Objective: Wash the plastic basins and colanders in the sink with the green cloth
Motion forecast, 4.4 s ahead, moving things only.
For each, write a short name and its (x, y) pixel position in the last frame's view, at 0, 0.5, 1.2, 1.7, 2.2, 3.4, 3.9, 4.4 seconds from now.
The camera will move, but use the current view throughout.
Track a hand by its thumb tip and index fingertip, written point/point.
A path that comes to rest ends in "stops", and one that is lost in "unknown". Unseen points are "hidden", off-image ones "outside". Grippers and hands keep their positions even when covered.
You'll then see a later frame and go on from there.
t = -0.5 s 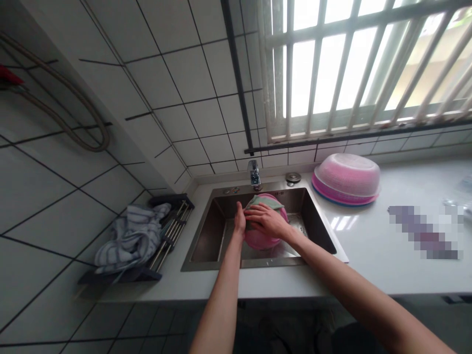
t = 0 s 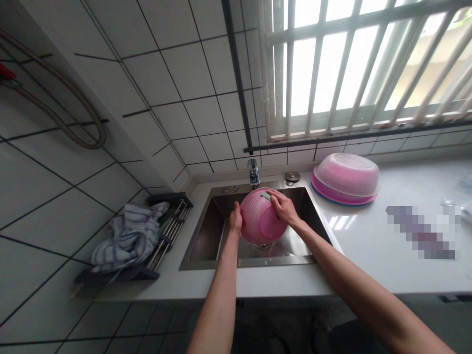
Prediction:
light pink plastic colander: (263, 216) (266, 218) (253, 207) (254, 208) (266, 218) hidden (265, 226) (259, 218)
green cloth: (267, 197) (266, 205) (273, 224) (257, 228) (270, 194) (263, 215) (261, 207) (268, 206)
left hand: (239, 201)/(247, 212) (241, 199)/(249, 209) (226, 202)/(238, 210) (228, 200)/(238, 211) (243, 199)/(251, 211) unknown
right hand: (273, 197)/(266, 193) (248, 229)/(243, 230) (278, 203)/(270, 205) (270, 205)/(258, 207) (275, 195)/(268, 195) (264, 219)/(255, 217) (259, 218)/(251, 213) (269, 200)/(265, 194)

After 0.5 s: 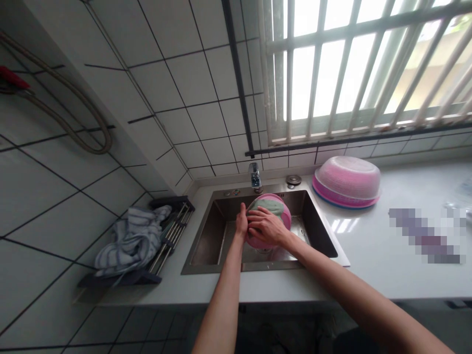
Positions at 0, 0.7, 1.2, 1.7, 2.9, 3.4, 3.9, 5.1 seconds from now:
light pink plastic colander: (268, 221) (255, 210) (255, 211) (267, 221) hidden (266, 229) (260, 221) (212, 201)
green cloth: (267, 207) (274, 227) (259, 231) (271, 197) (264, 217) (262, 210) (269, 208) (285, 215)
left hand: (242, 202)/(251, 212) (228, 205)/(239, 213) (229, 203)/(239, 214) (244, 202)/(252, 214) unknown
right hand: (249, 232)/(245, 233) (279, 206)/(272, 208) (272, 208)/(259, 210) (276, 198)/(270, 198) (265, 221)/(256, 220) (261, 221)/(252, 216) (270, 203)/(266, 197) (291, 203)/(282, 205)

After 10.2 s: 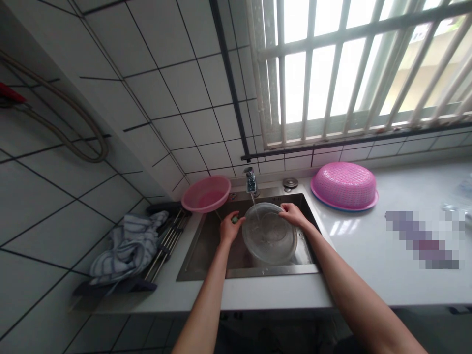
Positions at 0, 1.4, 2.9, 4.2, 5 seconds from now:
translucent white plastic colander: (270, 233) (263, 238) (265, 232) (258, 229) (256, 236)
left hand: (243, 217)/(239, 212) (241, 226)/(241, 225) (242, 235)/(241, 234) (239, 230)/(237, 230) (236, 229)/(236, 230)
right hand: (281, 215)/(287, 214) (276, 222)/(274, 213) (282, 215)/(288, 223) (279, 220)/(275, 215) (250, 202)/(249, 206)

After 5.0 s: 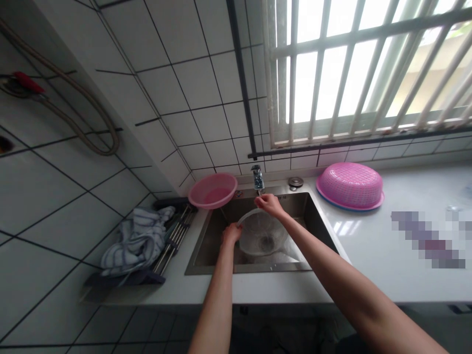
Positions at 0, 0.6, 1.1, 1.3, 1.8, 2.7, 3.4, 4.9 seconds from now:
green cloth: hidden (240, 243) (241, 243) (242, 243) (244, 243) (286, 203) (296, 204) (285, 222)
translucent white plastic colander: (261, 233) (265, 234) (264, 232) (265, 232) (269, 221) (268, 236) (261, 224) (262, 237)
left hand: (242, 226)/(241, 227) (244, 229)/(243, 232) (244, 233)/(245, 237) (248, 232)/(247, 236) (257, 228)/(254, 233) (252, 229)/(250, 232) (245, 220)/(244, 217) (251, 226)/(250, 225)
right hand: (256, 199)/(255, 203) (261, 197)/(260, 203) (270, 180)/(264, 166) (257, 182)/(251, 167) (247, 242)/(250, 235) (287, 200)/(288, 200) (291, 199)/(292, 202) (281, 213)/(285, 217)

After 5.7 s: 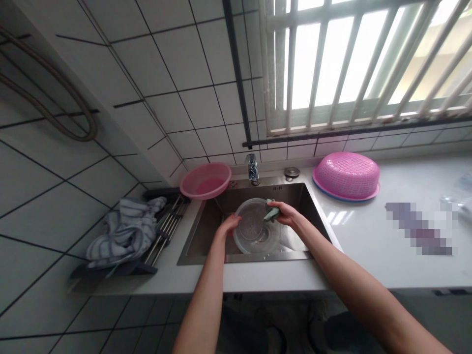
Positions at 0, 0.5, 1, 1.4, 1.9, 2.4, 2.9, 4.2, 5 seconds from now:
green cloth: (271, 211) (265, 212) (258, 213) (253, 215) (260, 211) (260, 208) (261, 205) (256, 217) (263, 204)
translucent white plastic colander: (256, 226) (264, 222) (280, 218) (274, 210) (281, 218) (281, 216) (282, 215) hidden (282, 215)
left hand: (244, 219)/(245, 218) (248, 216)/(248, 209) (259, 199)/(263, 199) (253, 198)/(258, 201) (259, 203)/(261, 202) (258, 199)/(264, 200) (256, 199)/(263, 199) unknown

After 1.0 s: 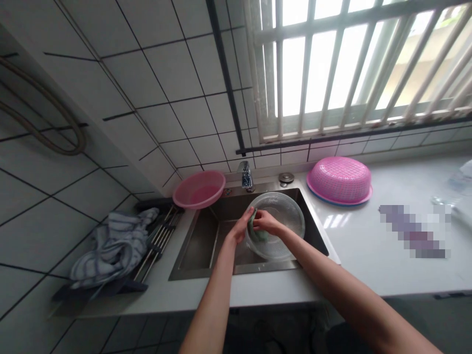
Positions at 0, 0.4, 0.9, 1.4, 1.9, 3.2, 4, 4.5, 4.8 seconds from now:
green cloth: (253, 221) (248, 224) (255, 220) (255, 217) (257, 213) (251, 226) (258, 212) (252, 225) (251, 223)
translucent white plastic colander: (276, 226) (269, 217) (277, 225) (277, 224) (278, 223) hidden (278, 223) (273, 226) (274, 223)
right hand: (250, 223)/(249, 218) (247, 225)/(245, 223) (251, 217)/(250, 216) (254, 208)/(254, 208) (257, 205)/(258, 203) (248, 230)/(249, 229) (257, 207)/(257, 206) (250, 221)/(249, 220) (249, 225)/(249, 223)

